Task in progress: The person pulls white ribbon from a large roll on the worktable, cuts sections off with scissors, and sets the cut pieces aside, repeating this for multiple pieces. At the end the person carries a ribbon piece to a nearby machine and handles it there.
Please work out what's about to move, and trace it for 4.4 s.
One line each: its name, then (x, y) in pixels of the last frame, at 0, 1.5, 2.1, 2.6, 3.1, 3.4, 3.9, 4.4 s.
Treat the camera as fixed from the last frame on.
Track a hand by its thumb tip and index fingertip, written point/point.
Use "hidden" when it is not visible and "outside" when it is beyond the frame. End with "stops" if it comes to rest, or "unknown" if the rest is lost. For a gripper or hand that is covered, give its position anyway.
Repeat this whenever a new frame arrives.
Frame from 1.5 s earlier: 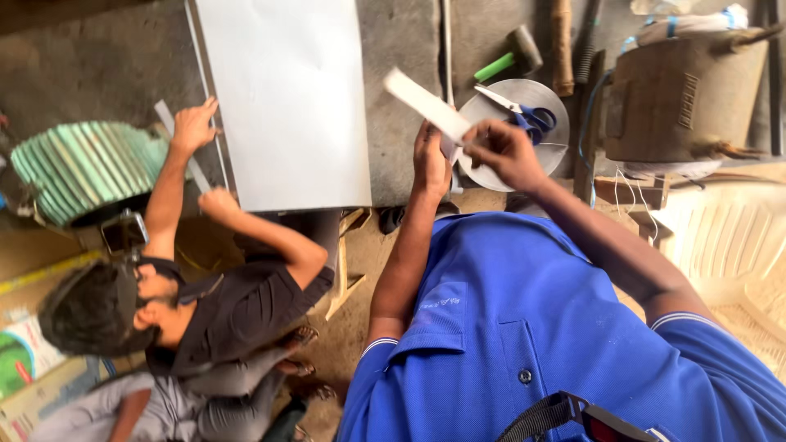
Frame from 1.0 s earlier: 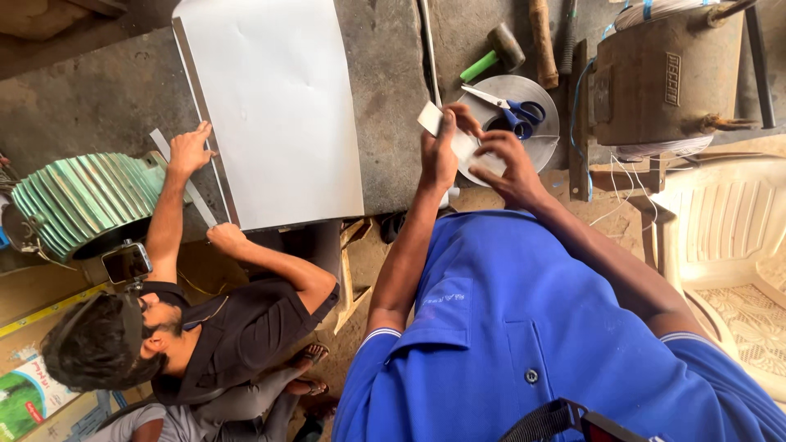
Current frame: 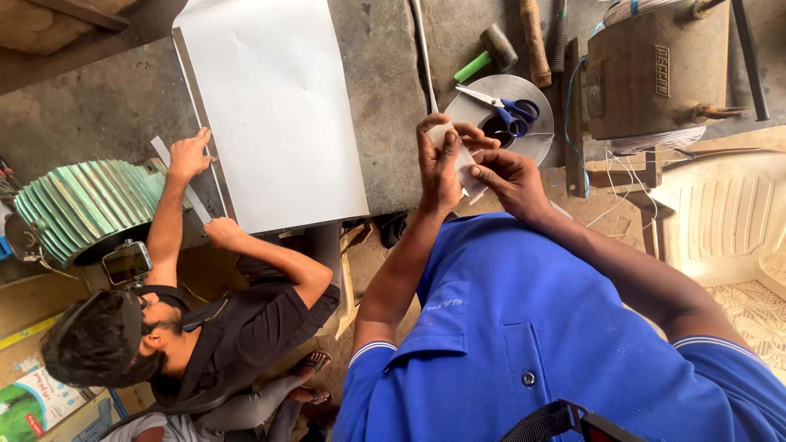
blue-handled scissors: (504, 108) (504, 108) (498, 119) (496, 121) (513, 120) (498, 153) (454, 177) (453, 181)
stiff cream template strip: (457, 153) (415, 161) (457, 185) (435, 169) (296, 40) (373, 114) (408, 142) (409, 152)
long white ribbon: (472, 184) (455, 198) (460, 197) (459, 179) (426, 131) (415, 73) (427, 125) (428, 136)
left hand: (450, 134)/(448, 115) (405, 136)/(374, 97) (465, 174)/(464, 175) (441, 164)/(441, 164) (192, 34)/(210, 57) (362, 102)/(367, 106) (405, 139)/(410, 138) (415, 140)/(418, 140)
right hand: (476, 170)/(471, 163) (477, 194)/(469, 187) (509, 135)/(507, 122) (495, 143)/(509, 134) (507, 138)/(503, 137) (499, 173)/(488, 178) (475, 198)/(457, 205) (472, 207)/(457, 209)

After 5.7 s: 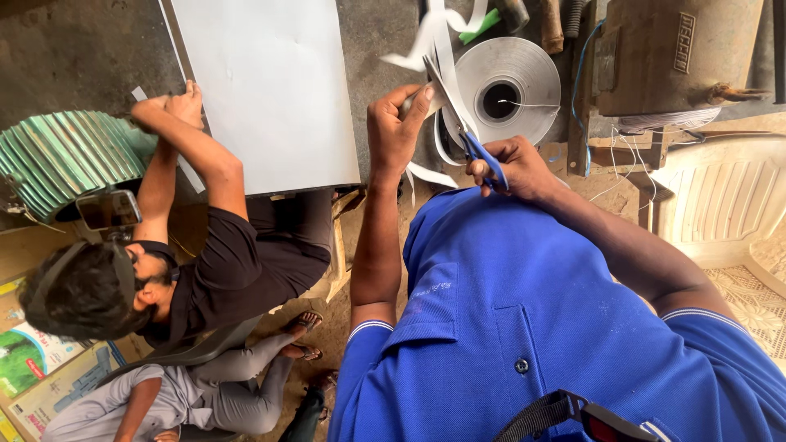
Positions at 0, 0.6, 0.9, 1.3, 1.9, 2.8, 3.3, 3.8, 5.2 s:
blue-handled scissors: (467, 133) (513, 121) (550, 125) (519, 98) (517, 92) stops
stiff cream template strip: (424, 103) (412, 71) (377, 31) (397, 72) (397, 110) (371, 41) (387, 37) (392, 51) (415, 56)
long white ribbon: (436, 43) (446, 59) (446, 59) (446, 59) (446, 59) outside outside outside (442, 115)
cut white ribbon piece: hidden (418, 96) (388, 53) (384, 52) (421, 67) (444, 37) (440, 28) (434, 22) (424, 13)
left hand: (429, 91)/(432, 92) (409, 41)/(406, 40) (373, 8)/(373, 6) (394, 63)/(392, 61) (412, 30)/(410, 28) outside outside (389, 3)/(393, 21) (432, 114)/(405, 90)
right hand: (473, 167)/(470, 173) (503, 144)/(505, 155) (526, 158)/(535, 161) (507, 136)/(523, 130) (436, 117)/(435, 115) (438, 101)/(448, 95) (431, 100)/(445, 72) (424, 102)/(440, 67) (517, 148)/(535, 125)

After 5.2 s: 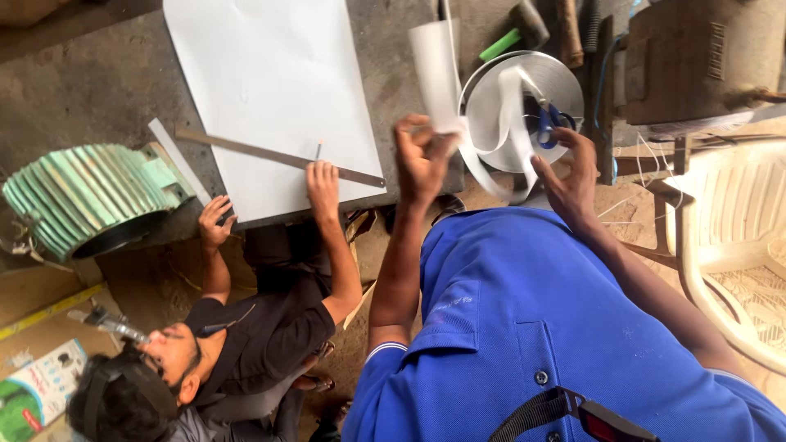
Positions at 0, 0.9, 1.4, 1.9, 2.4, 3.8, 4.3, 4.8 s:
stiff cream template strip: (435, 80) (504, 121) (488, 122) (493, 114) (499, 115) (430, 110) (406, 122) (403, 120)
long white ribbon: (497, 135) (495, 176) (505, 172) (524, 173) (534, 169) (540, 164) (529, 171) (540, 173)
left hand: (453, 135)/(426, 113) (490, 114)/(484, 120) (502, 117)/(509, 109) (502, 98)/(507, 76) (503, 97)/(513, 72) outside outside outside
right hand: (536, 163)/(551, 140) (493, 152)/(490, 147) (497, 149)/(495, 149) (504, 147)/(495, 146) (510, 142)/(506, 140) (487, 172)/(482, 157) (481, 185)/(472, 168) (480, 190)/(472, 177)

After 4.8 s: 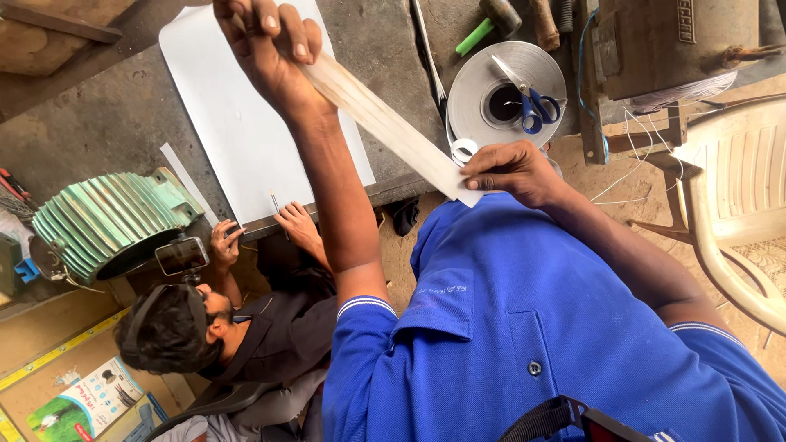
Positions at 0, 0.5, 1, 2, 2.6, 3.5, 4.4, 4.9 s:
blue-handled scissors: (526, 96) (526, 96) (526, 96) (526, 96) (530, 100) (480, 146) (486, 130) (486, 126)
stiff cream template strip: (387, 125) (433, 154) (402, 122) (405, 142) (390, 161) (415, 87) (440, 89) (442, 85)
long white ribbon: (461, 166) (466, 161) (456, 162) (458, 178) (460, 151) (444, 123) (464, 138) (457, 152)
left hand: (244, 19)/(245, 8) (413, 69)/(424, 59) (279, 17)/(291, 15) (474, 171)/(470, 164) (454, 141)/(455, 140) (425, 59)/(432, 60) (466, 79)/(465, 81) (464, 78)/(465, 84)
right hand: (474, 187)/(465, 174) (460, 174)/(457, 110) (469, 178)/(463, 178) (485, 171)/(478, 157) (532, 127)/(546, 107) (498, 178)/(471, 174) (482, 161)/(476, 163) (482, 159)/(479, 165)

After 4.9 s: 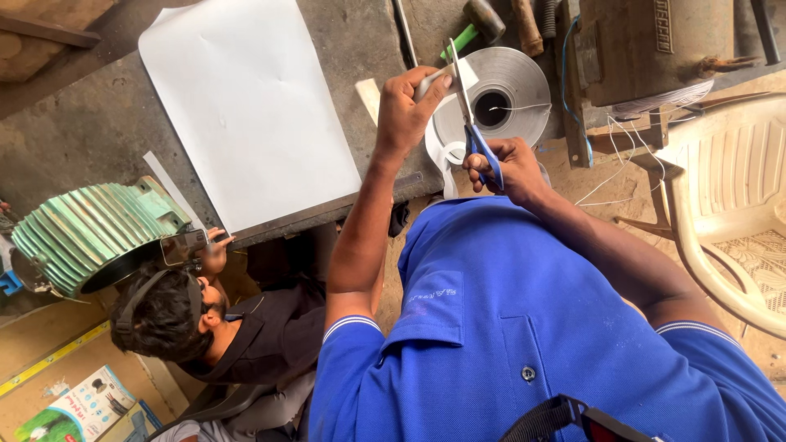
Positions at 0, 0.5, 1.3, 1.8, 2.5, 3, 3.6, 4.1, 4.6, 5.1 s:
blue-handled scissors: (470, 126) (496, 112) (536, 132) stops
stiff cream template strip: (427, 86) (430, 96) (466, 123) (466, 122) (418, 153) (408, 101) (423, 71) (411, 51) (413, 61) (394, 147)
long white ribbon: (442, 153) (379, 112) stops
cut white ribbon piece: hidden (445, 87) (475, 103) (469, 110) (468, 98) (415, 58) (424, 72) (419, 58) (420, 66) (420, 73)
left hand: (449, 78)/(450, 85) (438, 87)/(444, 93) (458, 118)/(466, 110) (455, 111)/(460, 108) (430, 106)/(418, 103) (418, 13)/(419, 21) (454, 55)/(421, 52) (429, 39)/(410, 43) (434, 42)/(410, 47) (392, 108)/(373, 119)
right hand: (470, 159)/(468, 166) (489, 141)/(495, 138) (469, 146)/(472, 138) (475, 135)/(475, 137) (476, 108)/(478, 107) (457, 133)/(455, 141) (454, 156)/(460, 162) (443, 153)/(455, 163) (442, 155)/(457, 167) (443, 164)/(464, 167)

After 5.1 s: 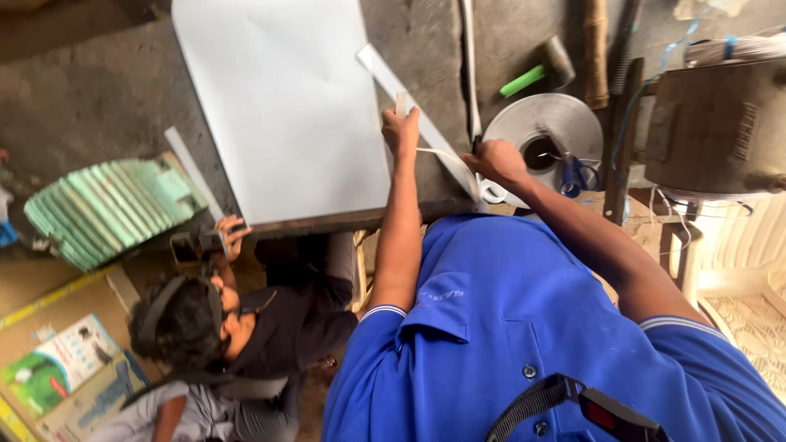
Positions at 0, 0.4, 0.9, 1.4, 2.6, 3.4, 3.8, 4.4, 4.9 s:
stiff cream template strip: (415, 133) (430, 133) (454, 124) (482, 164) (520, 103) (516, 114) (521, 119) (509, 118) (444, 114)
long white ribbon: (427, 129) (446, 157) (470, 178) (591, 180) (610, 291) (639, 334) (652, 338) (625, 339) (586, 296)
left hand: (421, 92)/(398, 100) (454, 112)/(410, 115) (475, 115)/(449, 96) (500, 169)/(498, 149) (523, 100)/(527, 93) (519, 94)/(528, 70) (516, 90)/(528, 70) (494, 64)/(498, 50) (344, 5)/outside
right hand: (461, 158)/(481, 163) (489, 179)/(503, 179) (505, 153)/(506, 156) (561, 94)/(550, 95) (510, 144)/(515, 139) (517, 144)/(514, 143) (524, 141)/(521, 136) (508, 149)/(521, 120) (505, 173)/(503, 154)

